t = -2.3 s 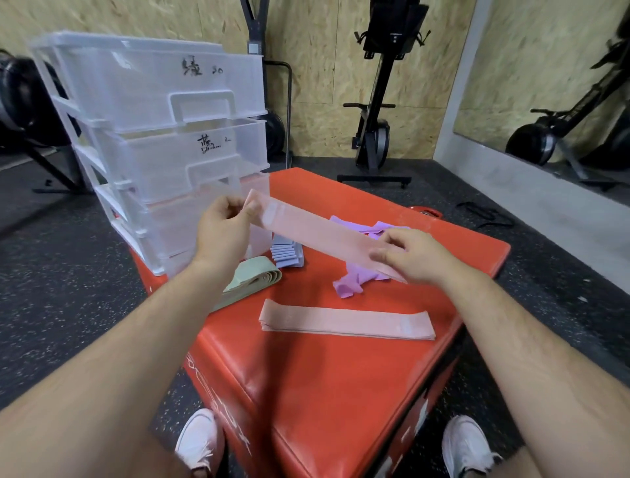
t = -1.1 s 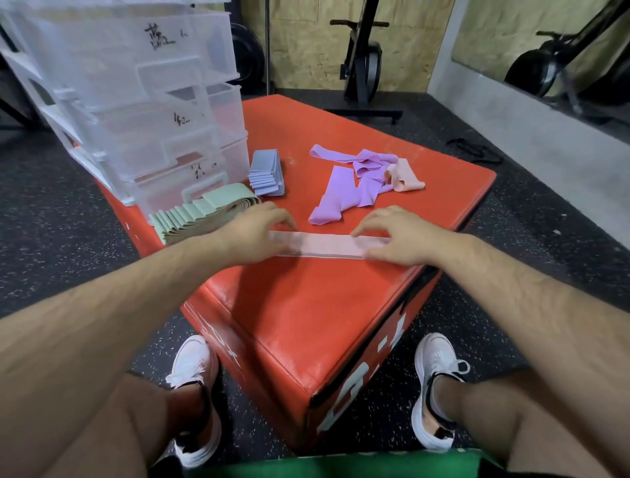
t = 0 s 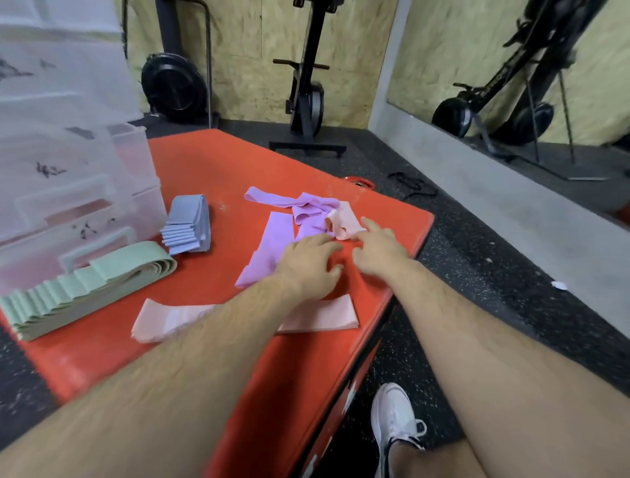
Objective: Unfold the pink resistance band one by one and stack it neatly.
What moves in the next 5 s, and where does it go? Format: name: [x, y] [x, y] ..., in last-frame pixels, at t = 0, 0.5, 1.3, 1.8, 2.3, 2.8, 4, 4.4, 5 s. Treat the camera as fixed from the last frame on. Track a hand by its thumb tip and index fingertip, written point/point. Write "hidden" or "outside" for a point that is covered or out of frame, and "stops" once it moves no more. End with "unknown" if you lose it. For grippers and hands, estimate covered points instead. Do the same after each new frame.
pink resistance band: [345, 221] [350, 239] [270, 233] [256, 259] [263, 288] [258, 311] [289, 313] [290, 310] [280, 316]
stack of pink resistance bands: [295, 321] [295, 321] [295, 321] [295, 321] [295, 321] [295, 321] [285, 335] [289, 330] [281, 336]
left hand: [339, 262]/[340, 244] [329, 259]/[332, 239] [251, 237]/[256, 206] [206, 264]/[209, 260] [175, 289]/[160, 293] [158, 308]/[159, 299] [273, 354]/[281, 321] [267, 350]/[279, 319] [211, 342]/[217, 300]
right hand: [359, 251]/[351, 238] [366, 240]/[358, 239] [289, 205]/[278, 203] [258, 249]/[252, 239] [316, 296]/[318, 284] [333, 304]/[332, 294] [347, 320]/[354, 315] [361, 308]/[365, 303] [319, 290]/[322, 283]

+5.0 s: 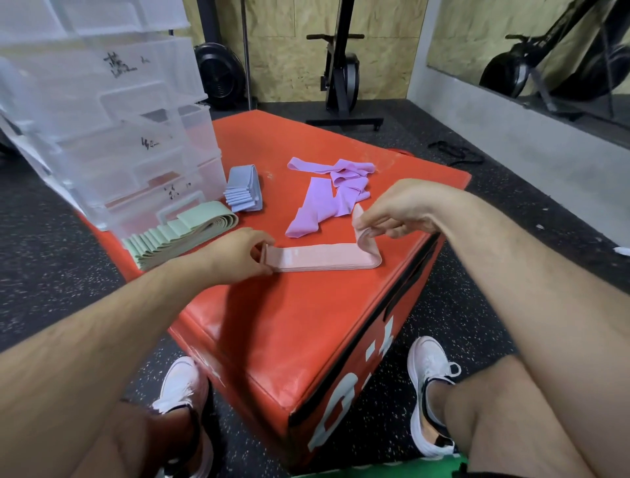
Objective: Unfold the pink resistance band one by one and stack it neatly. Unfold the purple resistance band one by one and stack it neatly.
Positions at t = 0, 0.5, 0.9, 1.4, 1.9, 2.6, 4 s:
stack of pink resistance bands: [325, 259] [312, 258] [309, 258] [308, 255] [294, 224] [278, 193] [271, 177]
left hand: [269, 276]/[272, 245] [275, 274]/[269, 252] [289, 253]/[284, 248] [285, 256]/[282, 248] [298, 229]/[294, 220] [285, 186]/[272, 181] [272, 190]/[265, 182]
right hand: [355, 229]/[357, 226] [279, 241]/[291, 236] [295, 246]/[298, 251] [332, 258]/[341, 252] [313, 202]/[309, 185] [286, 185]/[283, 166] [281, 191]/[279, 175]

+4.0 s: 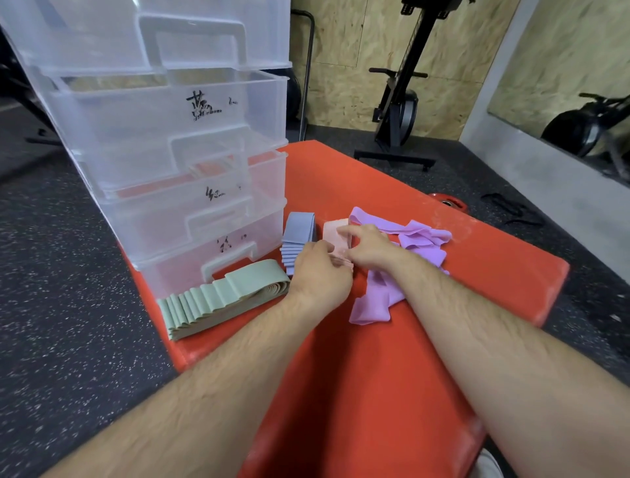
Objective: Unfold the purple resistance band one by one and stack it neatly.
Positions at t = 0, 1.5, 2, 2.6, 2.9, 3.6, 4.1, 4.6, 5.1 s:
stack of pink resistance bands: [337, 239] [399, 358] stops
purple resistance band: [377, 296] [402, 296] [401, 309] [396, 326] [397, 327] [411, 325] [386, 327] [374, 336] [396, 321]
left hand: [340, 261]/[330, 246] [404, 279]/[407, 232] [393, 261]/[405, 241] [404, 266]/[394, 268] [397, 267]/[384, 273] [410, 246]/[395, 259] [389, 254]/[404, 255] [371, 272]/[398, 253] [369, 258]/[384, 232]
right hand: [342, 251]/[340, 230] [421, 262]/[429, 232] [428, 277]/[436, 242] [400, 297]/[397, 297] [408, 290]/[395, 288] [437, 271]/[407, 262] [403, 284]/[407, 279] [373, 290]/[365, 262] [394, 293]/[409, 302]

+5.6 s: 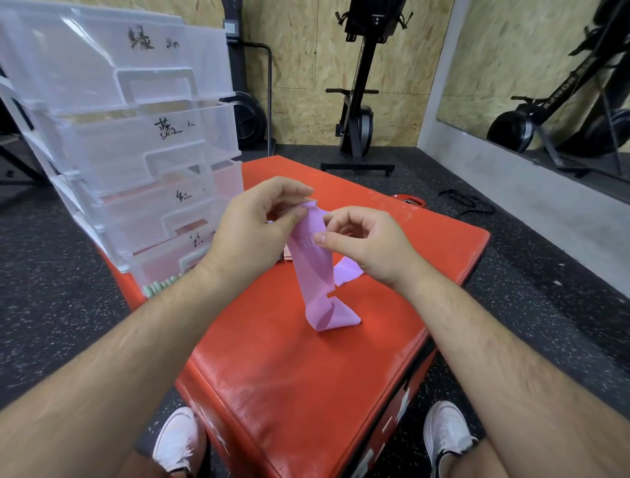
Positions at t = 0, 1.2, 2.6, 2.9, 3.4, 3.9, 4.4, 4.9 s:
purple resistance band: [315, 266] [293, 265] [332, 304] stops
purple resistance band: [346, 270] [346, 270] [346, 270] [346, 270] [346, 270] [389, 263] [392, 262] [344, 259]
left hand: [300, 211]/[309, 194] [230, 204]/[231, 187] [257, 294]/[260, 293] [247, 302]/[259, 303] [321, 289]/[324, 282] [332, 275]/[335, 281] [334, 267]/[340, 271] [323, 232]/[320, 232]
right hand: [317, 241]/[329, 242] [342, 300]/[369, 300] [407, 299]/[403, 284] [409, 304]/[399, 307] [376, 293]/[368, 291] [383, 290]/[376, 289] [375, 278]/[363, 267] [333, 249]/[336, 255]

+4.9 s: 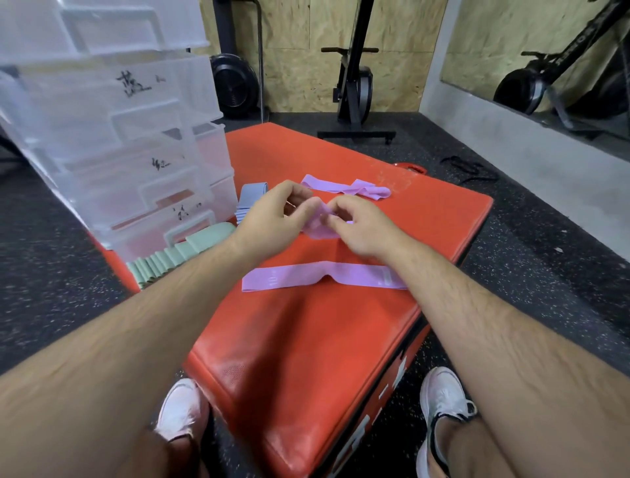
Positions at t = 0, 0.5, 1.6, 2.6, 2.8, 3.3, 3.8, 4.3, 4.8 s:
purple resistance band: [325, 273] [325, 273] [325, 273] [325, 273] [323, 276] [324, 259] [325, 275] hidden hidden
purple resistance band: [319, 220] [306, 209] [327, 269] [326, 274] [326, 273] [326, 254] [325, 273] stops
purple resistance band: [366, 204] [366, 204] [366, 204] [366, 204] [366, 204] [366, 204] [366, 204] [366, 204] [351, 222]
left hand: [314, 200]/[311, 200] [273, 168]/[270, 178] [250, 264]/[248, 262] [248, 277]/[242, 276] [252, 274]/[245, 274] [249, 250]/[235, 245] [254, 269]/[248, 268] [287, 246]/[289, 251] [317, 219]/[320, 218]
right hand: [326, 218]/[329, 225] [333, 237]/[336, 236] [391, 252]/[393, 262] [395, 277]/[412, 282] [397, 278]/[411, 277] [405, 250]/[408, 251] [394, 268]/[397, 264] [370, 245]/[359, 243] [361, 198]/[355, 192]

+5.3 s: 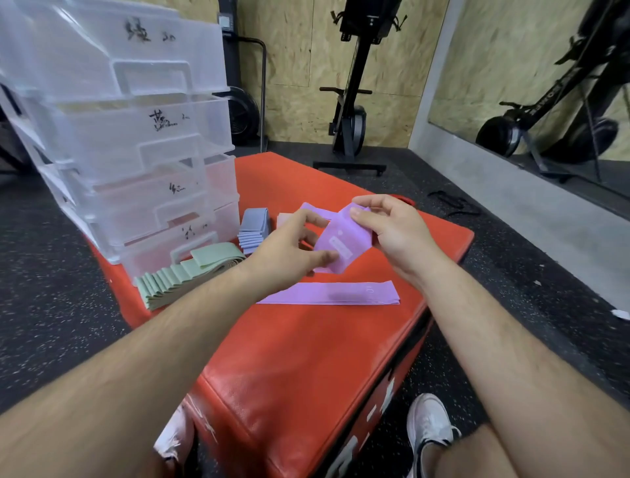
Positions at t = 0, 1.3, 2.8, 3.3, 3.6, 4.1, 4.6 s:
purple resistance band: [344, 239] [289, 246] [323, 293] [338, 289] stops
purple resistance band: [319, 211] [319, 211] [319, 211] [319, 211] [319, 211] [441, 165] [413, 239]
left hand: [337, 252]/[328, 227] [261, 195]/[267, 179] [240, 283]/[247, 288] [318, 251]/[320, 248] [361, 237]/[363, 228] [372, 194]/[374, 198] [323, 211]/[339, 203]
right hand: [351, 212]/[351, 206] [295, 270]/[296, 264] [382, 288]/[391, 289] [374, 247]/[368, 243] [384, 238]/[380, 225] [398, 228]/[392, 215] [353, 216]/[361, 211]

